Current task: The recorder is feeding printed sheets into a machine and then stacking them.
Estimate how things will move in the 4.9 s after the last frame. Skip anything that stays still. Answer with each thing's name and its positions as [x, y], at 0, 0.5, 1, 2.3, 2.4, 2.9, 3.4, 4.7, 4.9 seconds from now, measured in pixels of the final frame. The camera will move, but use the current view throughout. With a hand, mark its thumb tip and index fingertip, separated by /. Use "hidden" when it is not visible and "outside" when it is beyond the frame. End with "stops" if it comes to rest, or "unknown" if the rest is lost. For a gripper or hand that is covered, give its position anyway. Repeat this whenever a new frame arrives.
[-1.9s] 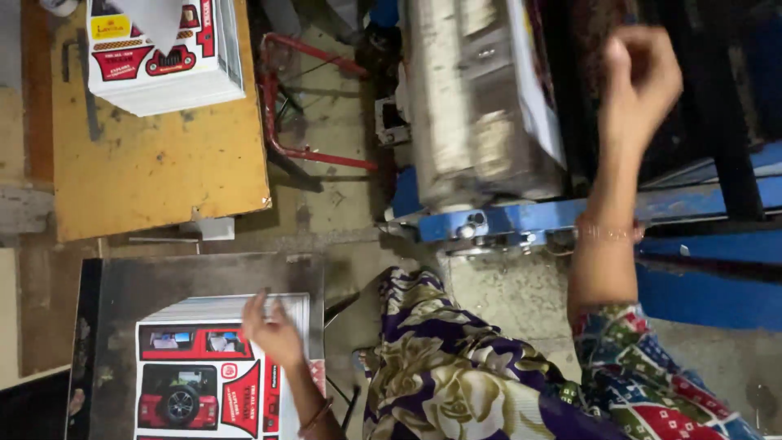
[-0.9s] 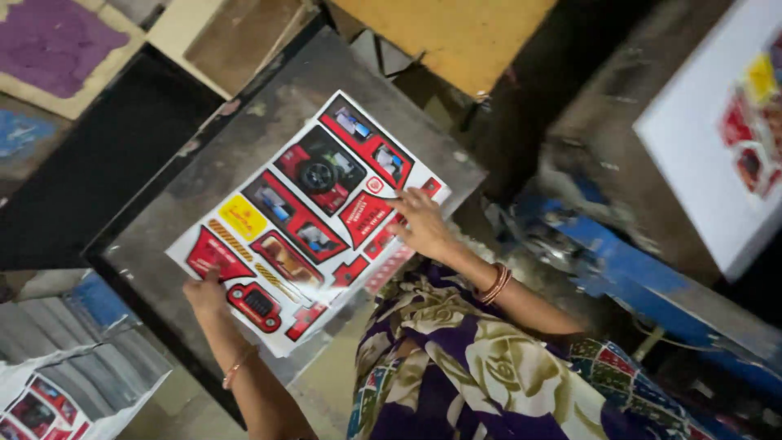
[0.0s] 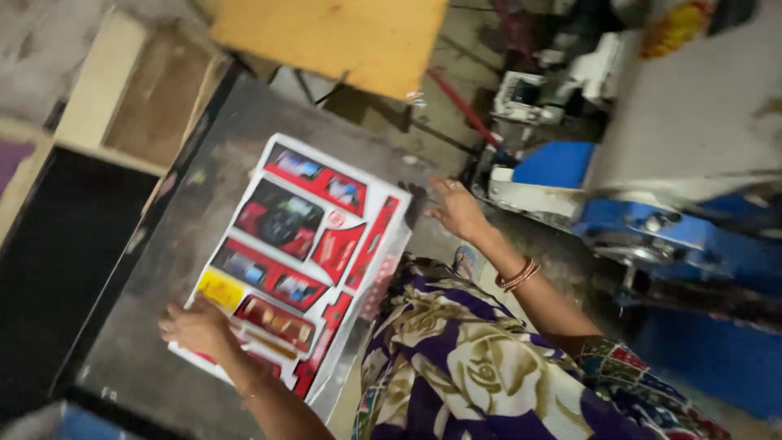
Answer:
red car sticker sheet: [297, 266] [633, 128] [633, 128] hidden hidden hidden hidden hidden hidden
red car sticker sheet: hidden hidden [572, 60] [317, 306] [324, 294] [370, 273] [370, 273] hidden hidden
red car sticker sheet: hidden hidden outside hidden hidden hidden [627, 75] [312, 321] [325, 317]
left hand: [205, 293]/[180, 300] [418, 176]/[408, 161] [471, 171]/[468, 164] [209, 349]/[210, 346] [212, 337]/[202, 339] [397, 209]/[386, 197] [471, 204]/[470, 194] [201, 365]/[201, 362] [199, 346]/[192, 355]
right hand: [430, 217]/[433, 179] outside [497, 169]/[513, 128] [432, 244]/[425, 209] [440, 242]/[435, 208] outside [516, 151]/[541, 127] [425, 268]/[416, 238] [443, 265]/[443, 236]

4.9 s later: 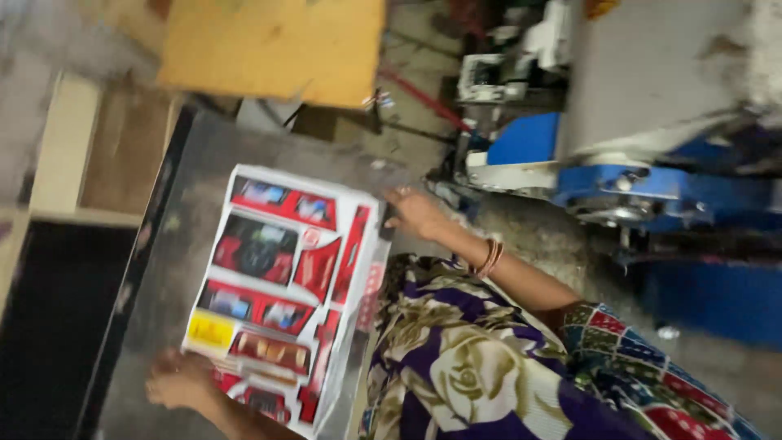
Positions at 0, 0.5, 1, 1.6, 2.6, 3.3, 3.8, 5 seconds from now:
red car sticker sheet: [281, 293] [355, 204] [355, 204] hidden hidden hidden hidden hidden
red car sticker sheet: hidden hidden [440, 41] [263, 317] [275, 286] [299, 258] [299, 258] hidden
red car sticker sheet: hidden hidden outside outside hidden outside [276, 204] [271, 312]
left hand: [176, 349]/[171, 359] [330, 203]/[316, 193] [398, 185]/[393, 180] [213, 406]/[200, 406] [256, 265]/[234, 270] [440, 165]/[434, 154] [250, 304]/[233, 303] [201, 347]/[173, 350]
right hand: [391, 225]/[385, 196] outside [422, 154]/[427, 120] [332, 286]/[314, 260] [445, 184]/[445, 170] [579, 29]/[589, 6] [371, 231]/[366, 219] [401, 233]/[394, 199]

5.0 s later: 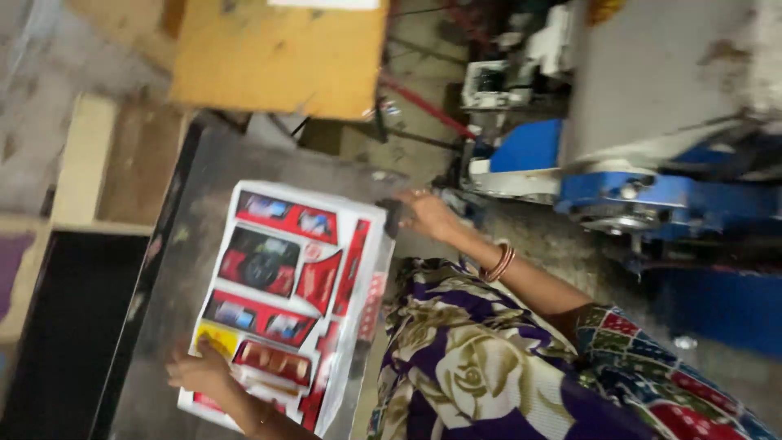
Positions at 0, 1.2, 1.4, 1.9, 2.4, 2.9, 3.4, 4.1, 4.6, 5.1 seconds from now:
red car sticker sheet: [281, 306] [240, 390] hidden hidden hidden hidden hidden hidden hidden hidden
red car sticker sheet: hidden [307, 195] [253, 322] [290, 304] [299, 296] [332, 259] [332, 259] hidden hidden hidden
red car sticker sheet: hidden outside outside hidden hidden hidden [490, 51] [305, 323] [300, 331] [286, 337]
left hand: [214, 338]/[189, 340] [255, 301]/[228, 299] [207, 423]/[195, 418] [201, 384]/[200, 377] [208, 349]/[193, 354] [403, 187]/[395, 173] [433, 181]/[427, 169] [251, 399]/[242, 405] [243, 368]/[241, 366] [289, 297]/[277, 293]
right hand: [405, 227]/[398, 193] [366, 247]/[355, 228] [328, 278]/[317, 259] [388, 243]/[357, 208] [405, 235]/[393, 195] outside [448, 158]/[454, 148] [380, 290]/[357, 256] [402, 251]/[378, 217] [496, 189]/[495, 185]

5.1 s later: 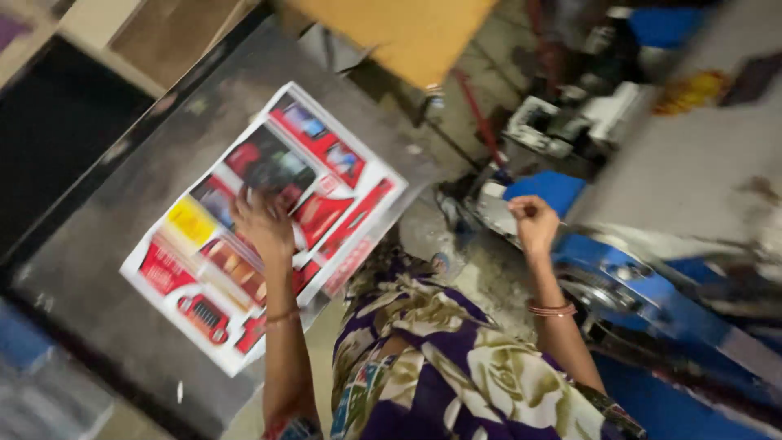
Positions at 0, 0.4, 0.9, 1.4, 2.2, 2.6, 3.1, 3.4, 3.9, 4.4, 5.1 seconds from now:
red car sticker sheet: [263, 230] [348, 207] [348, 207] hidden hidden hidden hidden hidden hidden hidden hidden
red car sticker sheet: hidden hidden [515, 111] [257, 270] [291, 251] [278, 249] [278, 249] [278, 249] hidden hidden hidden
red car sticker sheet: hidden hidden [704, 55] [704, 55] hidden hidden [755, 90] [524, 97] [247, 284] [269, 266] [361, 232]
left hand: [273, 199]/[262, 188] [434, 167]/[432, 149] [431, 175]/[431, 185] [170, 329]/[163, 334] [160, 263]/[153, 261] [362, 210]/[354, 192] [528, 192]/[525, 173] [432, 170]/[428, 170] [154, 326]/[149, 327] [171, 277]/[171, 276] [393, 191]/[387, 175]
right hand: [518, 204]/[519, 201] outside [473, 204]/[480, 184] [368, 260]/[363, 236] [419, 230]/[422, 191] [597, 225]/[590, 221] [687, 130]/[698, 136] [472, 209]/[475, 182] [344, 264]/[338, 228] [406, 236]/[406, 187] [699, 215]/[688, 217]

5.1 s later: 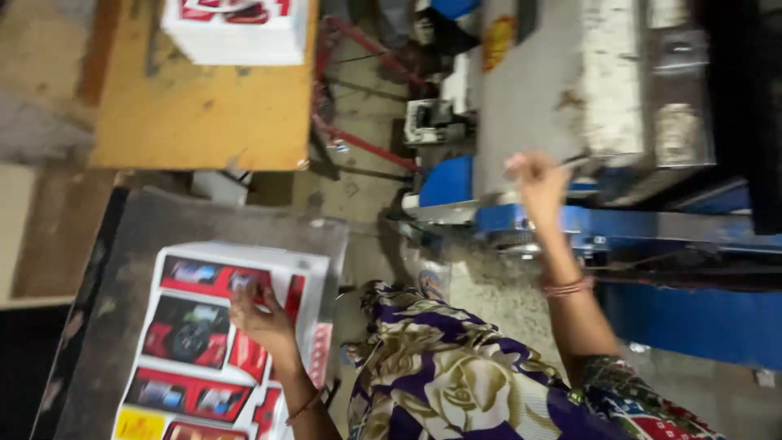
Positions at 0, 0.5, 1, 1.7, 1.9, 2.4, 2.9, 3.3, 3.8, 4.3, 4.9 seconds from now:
red car sticker sheet: hidden [500, 70] [226, 333] [254, 377] [255, 373] [230, 398] [230, 398] [230, 398] hidden hidden hidden
red car sticker sheet: hidden [438, 40] [438, 40] hidden hidden hidden [549, 38] [297, 257] outside outside outside
left hand: [265, 293]/[249, 284] [371, 256]/[361, 243] [174, 438]/[162, 428] outside outside [298, 323]/[281, 318] [410, 239]/[399, 227] [282, 317]/[281, 318] outside outside [280, 334]/[260, 326]
right hand: [516, 164]/[511, 168] [444, 140]/[466, 120] [290, 328]/[280, 311] [321, 326]/[294, 288] [326, 324]/[303, 289] [523, 209]/[513, 208] [519, 94]/[527, 94] [349, 301]/[338, 277] [306, 381]/[284, 344] [342, 320]/[324, 298] [536, 197]/[538, 211]

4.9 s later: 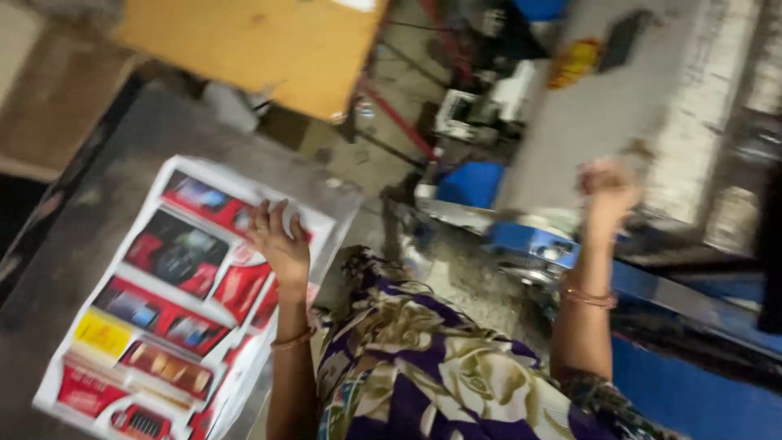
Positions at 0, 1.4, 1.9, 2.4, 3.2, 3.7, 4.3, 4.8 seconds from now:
red car sticker sheet: hidden [248, 298] [259, 289] [246, 226] [246, 226] hidden hidden hidden
red car sticker sheet: hidden hidden hidden hidden [455, 133] [363, 248] [359, 267] hidden
left hand: [294, 219]/[278, 202] [121, 379]/[99, 386] [114, 347]/[114, 345] [248, 234]/[233, 223] [378, 194]/[381, 190] [559, 374]/[577, 363] [611, 433]/[619, 433] [522, 385]/[536, 378]
right hand: [596, 169]/[591, 184] [339, 293]/[325, 246] [375, 244]/[372, 213] [482, 221]/[480, 215] [407, 217]/[431, 181] [354, 263]/[350, 226] [362, 245]/[360, 226] [472, 269]/[470, 257]

